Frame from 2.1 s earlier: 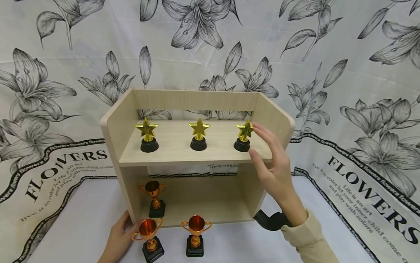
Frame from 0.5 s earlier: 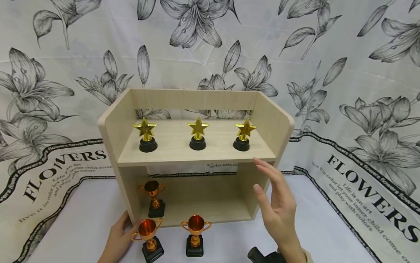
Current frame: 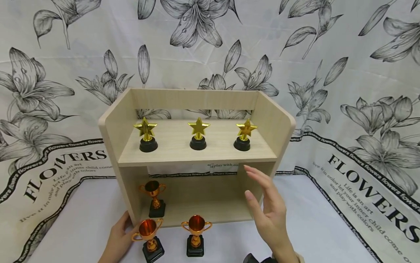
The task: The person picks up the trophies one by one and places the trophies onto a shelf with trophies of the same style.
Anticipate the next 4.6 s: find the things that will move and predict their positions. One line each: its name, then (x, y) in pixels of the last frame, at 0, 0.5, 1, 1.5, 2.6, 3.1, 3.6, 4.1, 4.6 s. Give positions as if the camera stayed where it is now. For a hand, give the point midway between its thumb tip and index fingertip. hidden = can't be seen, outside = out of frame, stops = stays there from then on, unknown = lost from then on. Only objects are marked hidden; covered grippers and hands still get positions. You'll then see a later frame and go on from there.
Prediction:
right hand: (253, 181) (240, 185) (231, 189) (222, 193) (211, 201) (202, 209) (198, 217) (196, 224) (196, 224)

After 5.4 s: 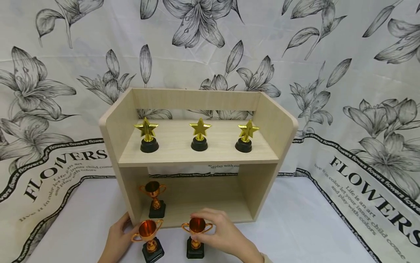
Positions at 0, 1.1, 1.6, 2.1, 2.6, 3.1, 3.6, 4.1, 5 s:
bronze cup trophy with black base: (196, 238) (197, 236) (197, 232) (195, 227) (194, 222) (194, 217) (194, 213) (196, 206) (194, 202)
right hand: (197, 225) (200, 223) (199, 219) (198, 215) (197, 209) (198, 205) (198, 200) (200, 194) (199, 189)

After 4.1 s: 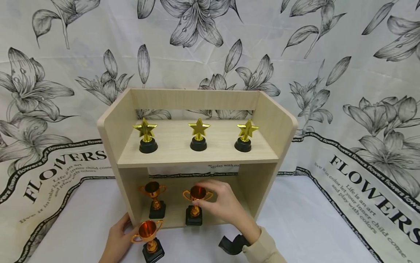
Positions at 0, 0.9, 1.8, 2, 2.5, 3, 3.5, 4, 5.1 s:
right hand: (200, 194) (199, 189) (197, 187) (196, 187) (195, 186) (195, 186) (194, 186) (196, 186) (197, 195)

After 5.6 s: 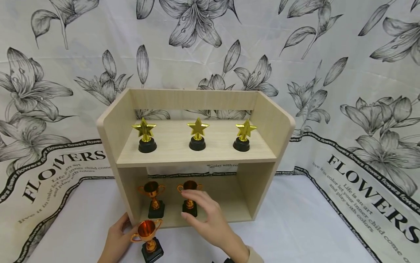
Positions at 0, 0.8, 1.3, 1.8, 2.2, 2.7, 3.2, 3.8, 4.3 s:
right hand: (189, 203) (181, 212) (176, 217) (169, 222) (163, 224) (155, 227) (150, 230) stops

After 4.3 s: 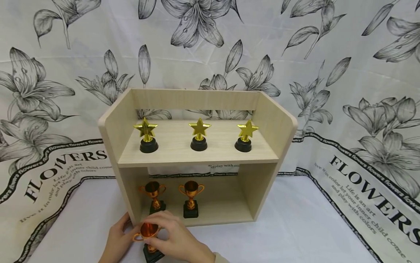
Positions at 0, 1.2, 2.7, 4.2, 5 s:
bronze cup trophy with black base: (152, 242) (164, 238) (189, 227) (206, 215) (217, 206)
right hand: (150, 230) (164, 225) (191, 213) (210, 200) (223, 191)

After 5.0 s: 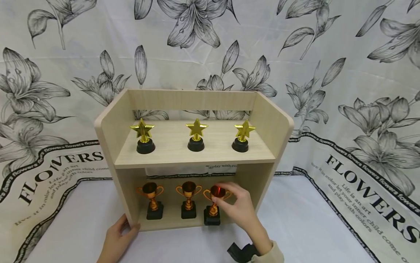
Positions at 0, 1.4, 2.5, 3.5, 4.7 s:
bronze cup trophy with black base: (215, 206) (222, 200) (219, 196) stops
right hand: (220, 191) (228, 187) (224, 182) (223, 182) (227, 182)

